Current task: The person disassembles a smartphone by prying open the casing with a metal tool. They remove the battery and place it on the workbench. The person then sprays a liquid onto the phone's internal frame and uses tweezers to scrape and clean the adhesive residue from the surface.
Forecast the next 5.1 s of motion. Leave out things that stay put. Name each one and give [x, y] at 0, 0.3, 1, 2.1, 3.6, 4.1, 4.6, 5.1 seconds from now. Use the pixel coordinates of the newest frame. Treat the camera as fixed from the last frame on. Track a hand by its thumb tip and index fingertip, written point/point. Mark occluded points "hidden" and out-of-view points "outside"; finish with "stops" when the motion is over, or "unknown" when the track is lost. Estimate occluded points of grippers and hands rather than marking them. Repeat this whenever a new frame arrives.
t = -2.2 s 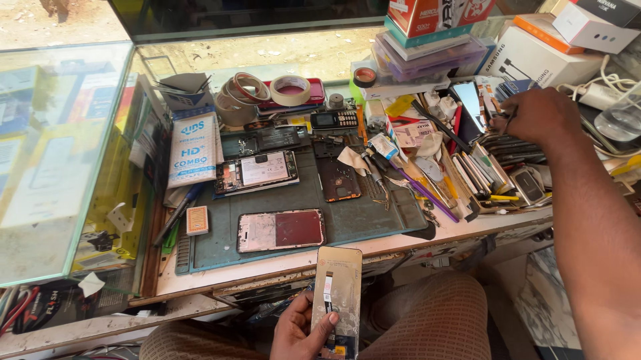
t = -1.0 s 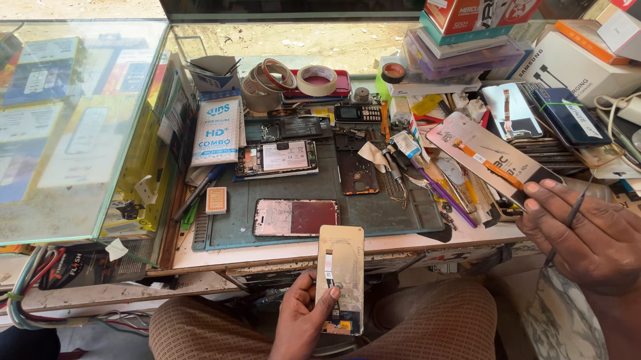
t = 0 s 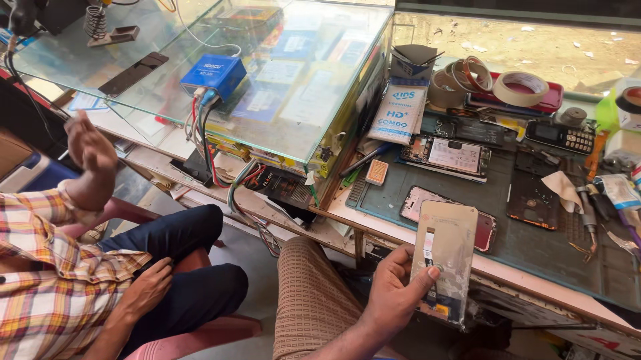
gold-backed phone display panel: [444, 260] [432, 270] [446, 285] [505, 294] outside stops
metal tweezers: hidden hidden outside [563, 332] outside outside outside [598, 257]
left hand: [435, 272]/[436, 260] [429, 278]/[429, 266] [444, 291]/[444, 281] [487, 332]/[496, 307] outside/[483, 358] [406, 193]/[417, 185] [416, 199]/[419, 185] [429, 210]/[412, 183]
right hand: [530, 187]/[535, 178] outside outside [502, 337]/[540, 316] outside outside outside [606, 261]/[620, 245]

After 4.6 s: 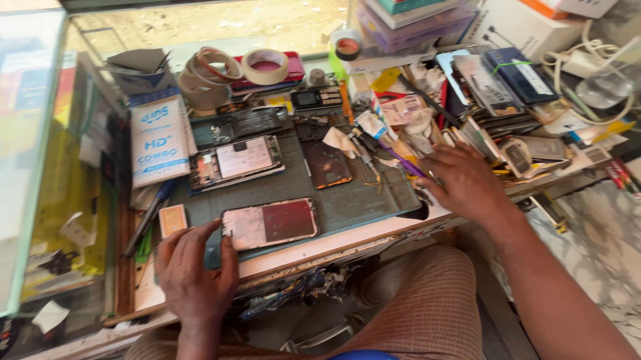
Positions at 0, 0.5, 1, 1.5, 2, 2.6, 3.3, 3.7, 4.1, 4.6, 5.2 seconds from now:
metal tweezers: [431, 176] [384, 194] [384, 194] hidden hidden hidden hidden hidden hidden hidden hidden
clear spray bottle: [611, 80] [611, 80] [611, 80] [611, 80] [611, 80] [611, 80] [611, 80] [580, 115] [544, 156] [503, 202] [362, 304]
left hand: [223, 238]/[215, 222] [243, 239]/[210, 222] [207, 234]/[205, 238] [206, 246]/[206, 250] [203, 255]/[208, 241] [219, 257]/[228, 237] [261, 264]/[226, 218] [267, 264]/[218, 208] [264, 261]/[218, 211] [262, 262]/[221, 221] [268, 268]/[232, 228]
right hand: [426, 181]/[424, 165] [390, 195]/[392, 175] [301, 249]/[303, 190] [304, 248]/[303, 190] [308, 246]/[307, 199] [317, 243]/[319, 199] [427, 157]/[446, 120] [421, 130]/[442, 95] [409, 210]/[426, 155] [508, 234]/[579, 152] [366, 308]/[370, 220]

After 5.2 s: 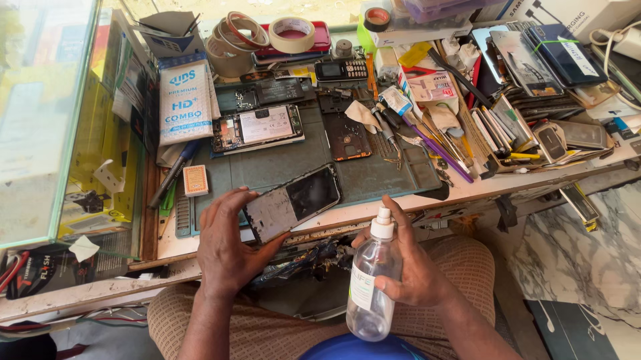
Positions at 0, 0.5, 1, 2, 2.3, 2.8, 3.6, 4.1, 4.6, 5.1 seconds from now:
smartphone frame with silver and dark red interior: [292, 203] [298, 207] [312, 230] [321, 237] [322, 237] [325, 236] [328, 229] [327, 229] [290, 282] [288, 314]
clear spray bottle: [374, 280] [379, 271] [388, 260] [392, 280] [382, 292] [364, 312] [349, 323] [349, 320] [431, 279] [367, 294]
left hand: [284, 235]/[253, 193] [306, 241]/[260, 194] [314, 272]/[268, 229] [321, 277]/[276, 233] [323, 278]/[278, 233] [323, 277]/[281, 234] [324, 270]/[289, 227] [323, 267]/[285, 224] [240, 272]/[276, 216] [277, 258]/[322, 255]
right hand: [378, 280]/[388, 197] [375, 271]/[384, 191] [369, 267]/[371, 197] [373, 282]/[374, 216] [365, 292]/[364, 226] [350, 314]/[344, 240] [330, 322]/[320, 255] [332, 322]/[322, 253] [420, 280]/[432, 199] [355, 303]/[331, 242]

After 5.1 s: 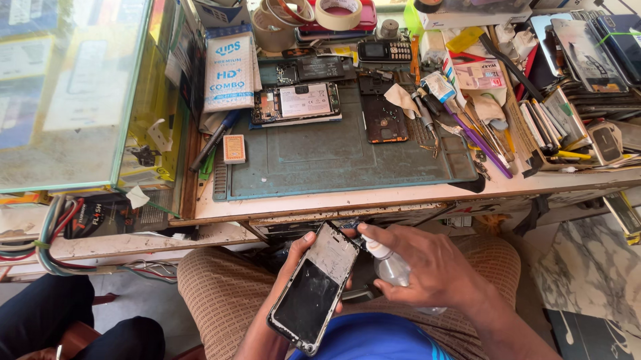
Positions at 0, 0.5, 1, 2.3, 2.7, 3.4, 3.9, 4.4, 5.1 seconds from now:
smartphone frame with silver and dark red interior: [314, 287] [325, 288] [323, 274] [327, 239] [323, 238] [327, 239] [324, 238] [328, 247] [327, 264]
clear spray bottle: [399, 274] [396, 272] [401, 282] [390, 308] [386, 294] [389, 289] [390, 318] [394, 293] [417, 278]
left hand: [310, 232]/[351, 236] [324, 231]/[356, 261] [318, 222]/[355, 236] [313, 197]/[350, 189] [308, 195]/[350, 190] [311, 193]/[352, 192] [307, 194]/[350, 188] [322, 199]/[364, 202] [328, 214]/[372, 228]
right hand: [381, 285]/[364, 222] [374, 274]/[362, 223] [380, 289]/[369, 229] [376, 321]/[354, 264] [377, 318]/[365, 249] [382, 310]/[353, 247] [384, 339]/[345, 275] [387, 314]/[357, 247] [402, 295]/[372, 218]

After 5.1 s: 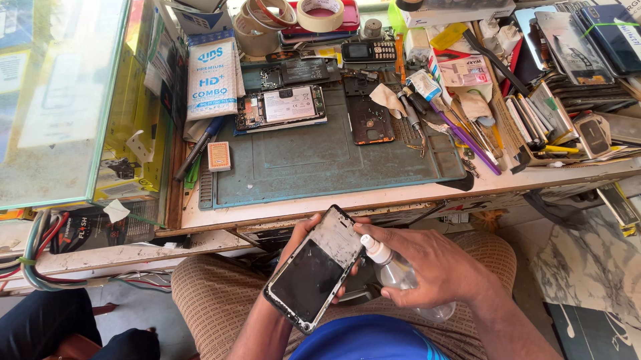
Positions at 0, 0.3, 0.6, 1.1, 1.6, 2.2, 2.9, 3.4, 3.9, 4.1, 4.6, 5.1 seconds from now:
smartphone frame with silver and dark red interior: [316, 268] [317, 277] [312, 270] [321, 248] [328, 208] [364, 194] [358, 187] [359, 188] [355, 190] [354, 192] [338, 195] [328, 194]
clear spray bottle: [406, 280] [414, 285] [415, 289] [411, 294] [421, 313] [433, 251] [406, 262] [369, 283] [409, 262] [385, 282] [498, 216] outside
left hand: [315, 216]/[361, 229] [319, 224]/[364, 251] [298, 220]/[348, 206] [269, 219]/[309, 182] [288, 238]/[284, 150] [287, 208]/[312, 163] [320, 218]/[320, 183] [328, 218]/[326, 184] [319, 218]/[321, 186] [318, 219]/[317, 184] [297, 217]/[299, 186] [289, 214]/[290, 186]
right hand: [391, 298]/[358, 220] [404, 306]/[369, 223] [406, 300]/[394, 218] [406, 309]/[394, 222] [427, 342]/[411, 243] [420, 277]/[414, 207] [386, 271]/[407, 207] [358, 301]/[344, 225] [382, 266]/[390, 190] [362, 295]/[354, 219] [452, 221]/[512, 146] outside

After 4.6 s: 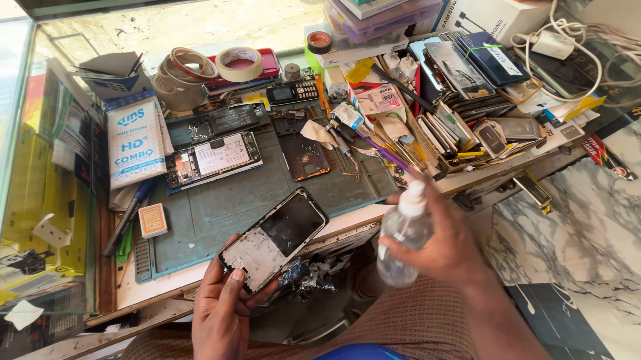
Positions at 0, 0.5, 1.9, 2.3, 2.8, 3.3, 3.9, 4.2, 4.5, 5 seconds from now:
metal tweezers: hidden hidden [367, 182] [366, 185] [368, 192] [402, 149] [406, 149] [407, 153] [404, 151] [388, 136]
smartphone frame with silver and dark red interior: [273, 240] [266, 240] [256, 215] stops
clear spray bottle: [404, 238] [536, 17] [514, 32] stops
left hand: [237, 271]/[235, 238] [229, 269]/[227, 239] [219, 224]/[207, 215] [235, 224]/[201, 211] [249, 244]/[201, 204] [249, 248]/[199, 200] [237, 236]/[223, 220] [234, 235]/[223, 223] stops
right hand: [383, 241]/[412, 167] outside [357, 198]/[355, 185] [353, 195]/[354, 185] [351, 195]/[353, 188] [398, 150]/[398, 140] [404, 154]/[401, 142] [410, 155]/[407, 143] [406, 147]/[403, 138] [407, 149]/[403, 142]

